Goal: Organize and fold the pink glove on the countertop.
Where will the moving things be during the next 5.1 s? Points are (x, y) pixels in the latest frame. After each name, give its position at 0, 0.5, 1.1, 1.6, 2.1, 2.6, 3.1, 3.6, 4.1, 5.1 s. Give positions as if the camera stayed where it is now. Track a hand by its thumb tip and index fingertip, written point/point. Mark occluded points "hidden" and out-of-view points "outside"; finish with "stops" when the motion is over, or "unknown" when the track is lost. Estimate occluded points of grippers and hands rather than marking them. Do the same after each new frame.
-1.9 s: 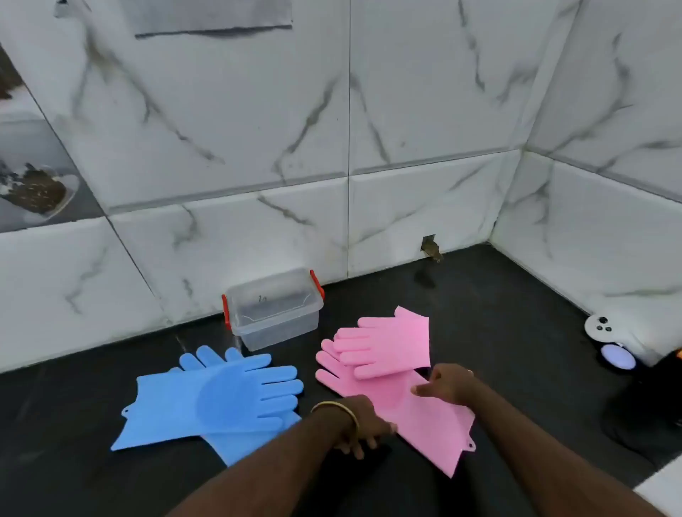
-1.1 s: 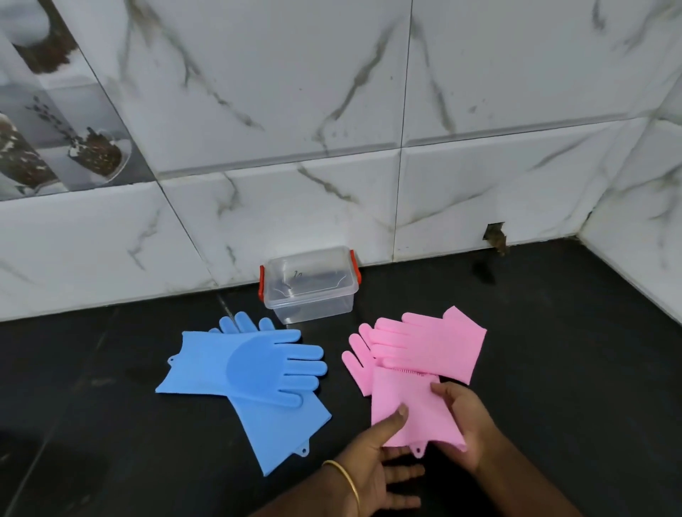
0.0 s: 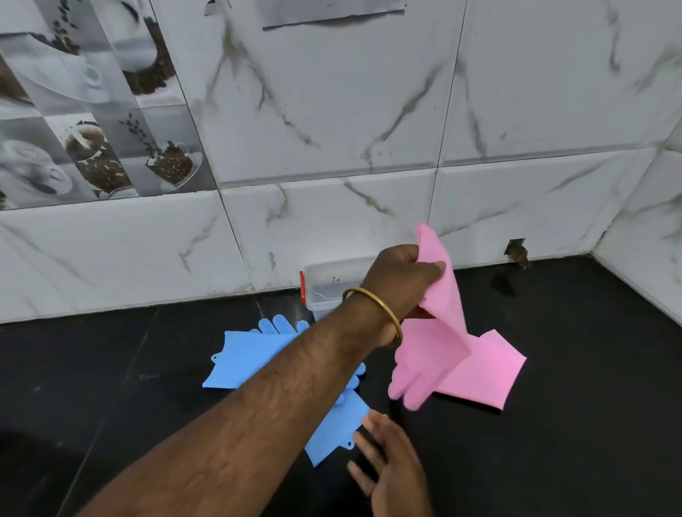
pink rubber glove: (437, 325) (424, 371) (427, 453) (405, 454) (409, 455) (411, 455) (412, 458) (408, 468) stops
pink rubber glove: (482, 370) (482, 370) (482, 370) (475, 358) (463, 353) (464, 354) (463, 343) (440, 278) (392, 317) (410, 423)
left hand: (438, 264)/(440, 262) (353, 356)/(364, 345) (359, 455)/(355, 430) (334, 463)/(327, 442) (327, 460)/(319, 451) (326, 464)/(310, 442) (347, 458)/(336, 440) (426, 268)/(405, 242) (389, 258)/(403, 243) (342, 417)/(339, 375)
right hand: (373, 418)/(365, 414) (485, 360)/(486, 362) (531, 403)/(504, 406) (487, 374)/(498, 386) (479, 339)/(477, 334) (484, 343)/(483, 342) (492, 308)/(498, 308) (443, 220)/(442, 195) (458, 280)/(464, 271) (530, 385)/(498, 393)

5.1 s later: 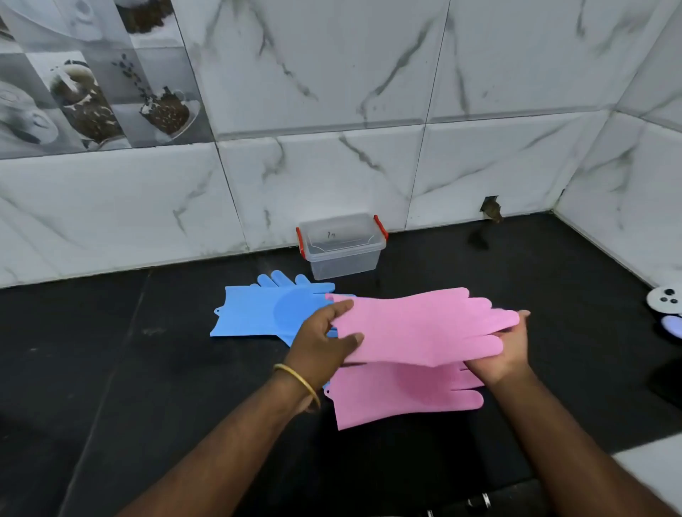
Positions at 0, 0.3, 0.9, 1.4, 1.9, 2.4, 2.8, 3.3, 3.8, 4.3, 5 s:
pink rubber glove: (403, 391) (403, 391) (403, 391) (403, 391) (403, 391) (413, 379) (414, 378) (430, 371) (454, 403) (418, 374) (441, 346)
pink rubber glove: (421, 328) (417, 359) (412, 378) (412, 377) (406, 379) (413, 374) (414, 372) (433, 366) (496, 358) (427, 367) (479, 333)
left hand: (359, 334)/(352, 303) (353, 384)/(348, 348) (346, 407)/(334, 363) (350, 402)/(334, 357) (342, 376)/(324, 345) (344, 355)/(336, 351) (347, 379)/(348, 370) (376, 383)/(364, 335) (473, 362)/(463, 332) (500, 377)/(477, 350) (522, 362)/(482, 330)
right hand: (511, 303)/(485, 311) (532, 311)/(473, 311) (489, 338)/(470, 335) (483, 342)/(473, 338) (455, 361)/(455, 338) (383, 402)/(397, 360) (383, 392)/(396, 357) (401, 337)/(401, 326) (461, 318)/(431, 323) (426, 337)/(401, 331) (442, 328)/(433, 325)

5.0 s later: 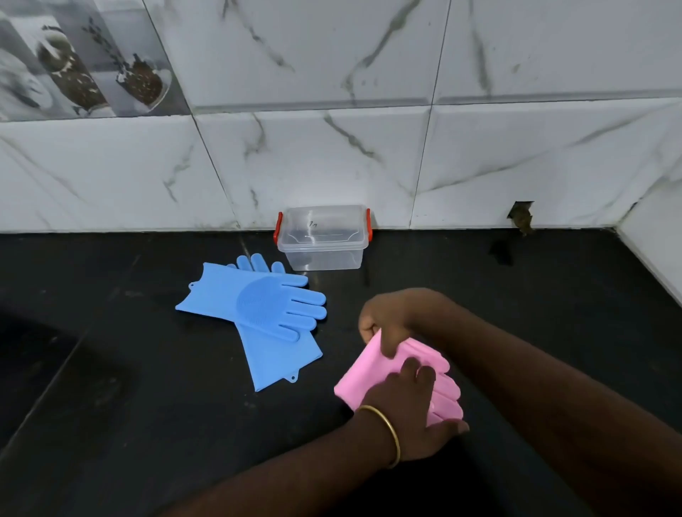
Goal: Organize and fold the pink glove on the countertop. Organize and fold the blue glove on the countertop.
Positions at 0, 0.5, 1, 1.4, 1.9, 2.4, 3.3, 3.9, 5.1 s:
pink rubber glove: (386, 373) (405, 307) (426, 328) (444, 257) (424, 321) (416, 322) (382, 322) stops
pink rubber glove: (426, 371) (420, 305) (439, 324) (458, 252) (430, 322) (412, 322) (355, 325) stops
blue rubber glove: (249, 300) (249, 300) (249, 300) (249, 300) (249, 300) (249, 300) (231, 291) (249, 294) (223, 336)
blue rubber glove: (274, 350) (274, 350) (274, 350) (274, 350) (274, 350) (274, 350) (268, 348) (225, 330) (142, 334)
left hand: (460, 421)/(433, 368) (367, 283)/(401, 303) (409, 339)/(404, 320) (409, 282)/(407, 258) (404, 340)/(386, 325) (379, 334)/(365, 323) (257, 343)/(245, 327) (196, 313)/(204, 310) (226, 362)/(231, 355)
right hand: (386, 355)/(377, 349) (439, 307)/(428, 310) (465, 321)/(429, 349) (467, 275)/(470, 258) (446, 330)/(448, 322) (444, 332)/(462, 320) (268, 311)/(265, 310) (304, 316)/(298, 306) (292, 375)/(292, 362)

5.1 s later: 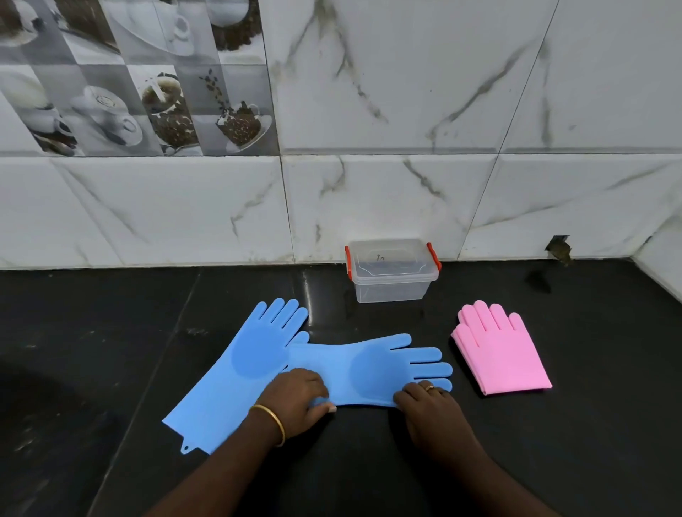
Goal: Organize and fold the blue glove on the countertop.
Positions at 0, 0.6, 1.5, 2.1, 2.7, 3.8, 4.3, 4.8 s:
blue rubber glove: (360, 372) (345, 375) (345, 390) stops
blue rubber glove: (240, 375) (246, 381) (293, 244) (390, 268) (395, 304) (369, 368) (368, 371) (364, 372)
left hand: (333, 401)/(327, 393) (191, 433)/(180, 423) (297, 179)/(300, 176) (302, 257)/(311, 256) (312, 333)/(311, 313) (304, 399)/(301, 357) (303, 400)/(299, 358) (297, 399)/(292, 351)
right hand: (400, 410)/(391, 397) (340, 408)/(337, 388) (254, 262)/(251, 243) (438, 266)/(409, 246) (493, 281)/(421, 268) (433, 363)/(418, 349) (434, 371)/(438, 354) (414, 385)/(424, 353)

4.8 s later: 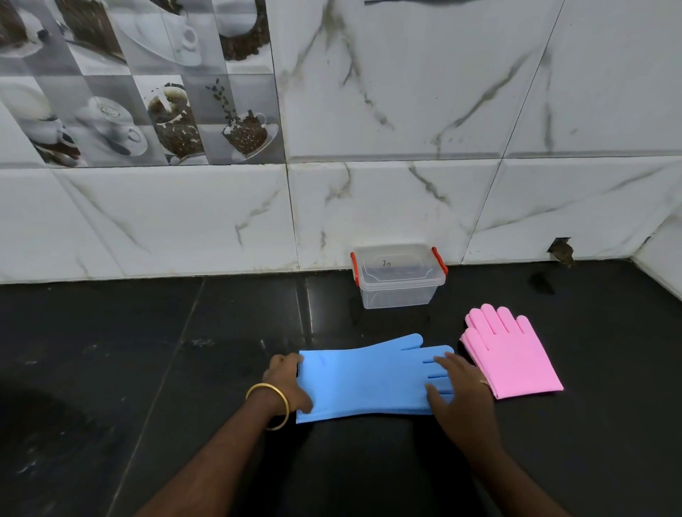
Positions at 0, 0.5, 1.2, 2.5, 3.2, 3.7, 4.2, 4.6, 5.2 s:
blue rubber glove: (378, 388) (371, 384) (373, 385) (412, 387) (437, 375) (417, 375) (418, 369) (443, 320) (344, 356)
blue rubber glove: (375, 378) (379, 376) (379, 377) (436, 367) (406, 373) (399, 375) (407, 368) (431, 323) (347, 357)
left hand: (307, 409)/(299, 360) (315, 362)/(303, 356) (322, 398)/(317, 378) (388, 379)/(377, 333) (438, 393)/(396, 323) (385, 365)/(365, 354) (407, 361)/(395, 350) (440, 345)/(448, 330) (325, 372)/(327, 381)
right hand: (426, 390)/(435, 358) (378, 419)/(359, 398) (378, 428)/(360, 402) (400, 325)/(383, 329) (427, 363)/(415, 351) (418, 377)/(411, 369) (422, 364)/(418, 370) (441, 299)/(423, 317) (358, 351)/(352, 346)

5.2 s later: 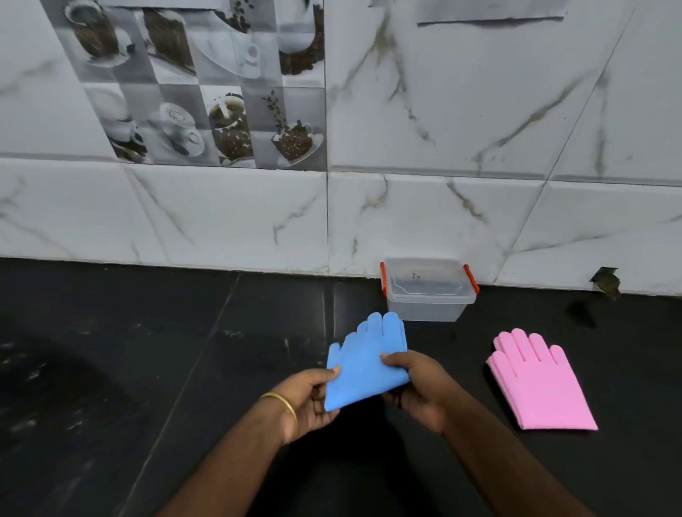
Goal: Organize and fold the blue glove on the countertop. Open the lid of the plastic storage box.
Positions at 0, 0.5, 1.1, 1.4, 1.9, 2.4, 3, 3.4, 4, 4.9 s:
blue rubber glove: (364, 362) (325, 357) (325, 365) (304, 354) stops
blue rubber glove: (367, 365) (325, 360) (325, 369) (306, 356) stops
clear plastic box with red latches: (428, 289) (428, 289) (428, 289) (428, 289) (428, 289) (423, 290) (422, 308) (422, 334) (426, 366) (431, 364)
left hand: (345, 375)/(346, 385) (301, 376)/(294, 360) (308, 370)/(294, 361) (382, 365)/(362, 334) (421, 308)/(395, 283) (423, 272)/(396, 251) (427, 293)/(397, 268) (423, 324)/(394, 294) (424, 352)/(399, 311) (379, 345)/(369, 346)
right hand: (379, 359)/(373, 353) (342, 374)/(349, 362) (355, 384)/(368, 363) (465, 381)/(482, 351) (469, 311)/(497, 290) (433, 271)/(452, 251) (434, 292)/(453, 271) (434, 325)/(453, 299) (441, 353)/(460, 323) (392, 351)/(389, 320)

